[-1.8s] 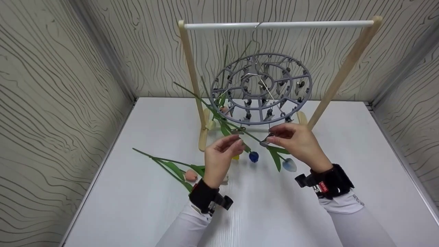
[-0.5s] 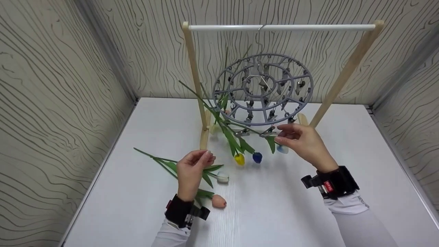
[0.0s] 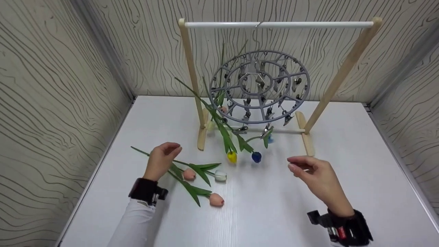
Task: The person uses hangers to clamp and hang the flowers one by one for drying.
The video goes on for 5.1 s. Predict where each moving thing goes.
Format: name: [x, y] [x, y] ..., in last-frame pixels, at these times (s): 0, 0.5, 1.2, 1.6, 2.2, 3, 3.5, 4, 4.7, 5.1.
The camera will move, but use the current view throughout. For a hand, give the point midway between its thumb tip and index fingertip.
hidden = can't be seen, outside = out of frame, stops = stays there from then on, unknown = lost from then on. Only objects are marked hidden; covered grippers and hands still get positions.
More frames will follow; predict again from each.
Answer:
pale blue-white tulip: [191, 165] [192, 165] [197, 164] [207, 154] [227, 167] [265, 178] [257, 173] [253, 175] [248, 172] [244, 171]
left hand: [187, 154] [175, 163] [180, 168] [186, 155] [202, 165] [243, 167] [241, 174] [253, 171] stops
right hand: [293, 168] [296, 194] [297, 195] [295, 189] [279, 190] [264, 192] [267, 190] [270, 191] [310, 107] [300, 103]

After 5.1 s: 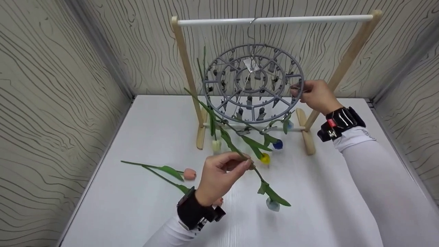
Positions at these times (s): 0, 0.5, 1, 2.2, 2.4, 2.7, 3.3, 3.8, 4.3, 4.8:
round gray clip hanger: [254, 82] [254, 84] [258, 83] [260, 89] [260, 91] [260, 92] [258, 92] [258, 91] [257, 89] [257, 86]
pale blue-white tulip: [261, 178] [250, 190] [244, 198] [226, 173] [227, 171] [229, 165] [233, 162] [235, 158] [236, 154] [235, 145]
left hand: [255, 169] [247, 169] [236, 166] [225, 145] [228, 143] [229, 140] [230, 138] [229, 137] [226, 137] [205, 151]
right hand: [297, 98] [301, 108] [297, 121] [264, 144] [260, 145] [257, 146] [257, 143] [255, 144] [253, 142] [250, 138]

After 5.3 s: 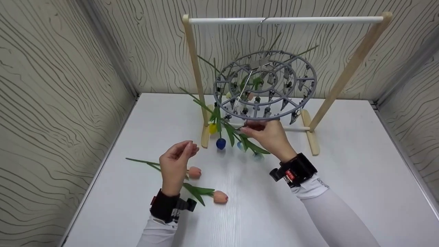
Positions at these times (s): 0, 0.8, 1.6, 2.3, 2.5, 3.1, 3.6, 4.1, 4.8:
pale blue-white tulip: [241, 136] [249, 140] [283, 133] stops
pink tulip with two leaves: [187, 185] [187, 185] [187, 185] [188, 188] [196, 182] [241, 176] [258, 179] [270, 175] [270, 177]
left hand: [198, 150] [182, 149] [184, 176] [182, 189] [187, 186] [218, 175] [241, 177] [232, 174] [249, 166]
right hand: [248, 133] [256, 135] [284, 153] [292, 178] [290, 182] [263, 185] [257, 187] [271, 186] [268, 191]

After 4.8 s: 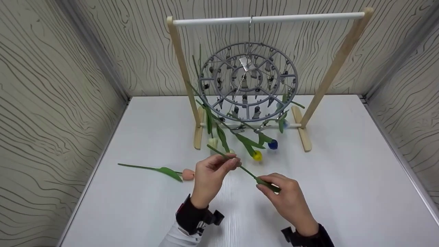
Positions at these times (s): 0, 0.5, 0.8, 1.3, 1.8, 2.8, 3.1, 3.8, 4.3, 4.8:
round gray clip hanger: [248, 82] [248, 82] [248, 82] [244, 80] [245, 81] [252, 82] [253, 82] [254, 86] [255, 90] [262, 93]
pink tulip with two leaves: [255, 178] [252, 176] [250, 174] [249, 174] [247, 175] [247, 177] [246, 178] [249, 179] [257, 167] [258, 156]
left hand: [241, 165] [238, 162] [237, 161] [235, 161] [233, 162] [232, 163] [231, 163] [235, 165] [242, 152] [245, 142]
right hand: [261, 189] [303, 149] [317, 104] [302, 86] [300, 97] [302, 94] [295, 98] [297, 123] [285, 137] [274, 146]

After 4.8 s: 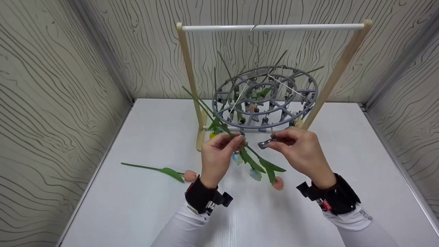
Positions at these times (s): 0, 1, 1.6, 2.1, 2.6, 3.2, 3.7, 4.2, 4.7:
round gray clip hanger: [265, 97] [258, 92] [256, 90] stops
pink tulip with two leaves: [259, 157] [260, 145] [262, 136] [265, 134] [268, 132] stops
left hand: [247, 144] [249, 130] [235, 156] [215, 164] [212, 163] [200, 162] [179, 162] [165, 178] [174, 180]
right hand: [275, 148] [270, 142] [270, 135] [273, 133] [275, 129] [279, 126] [295, 137] [297, 166] [292, 178]

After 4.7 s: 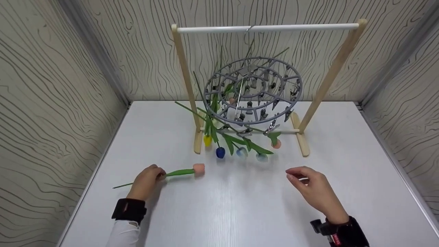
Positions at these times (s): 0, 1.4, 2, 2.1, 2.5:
pink tulip: [165, 175] [254, 186] [268, 179] [265, 184] [259, 186]
left hand: [171, 183] [256, 192] [240, 181] [239, 180] [243, 182]
right hand: [291, 179] [264, 196] [276, 191] [273, 196] [280, 188]

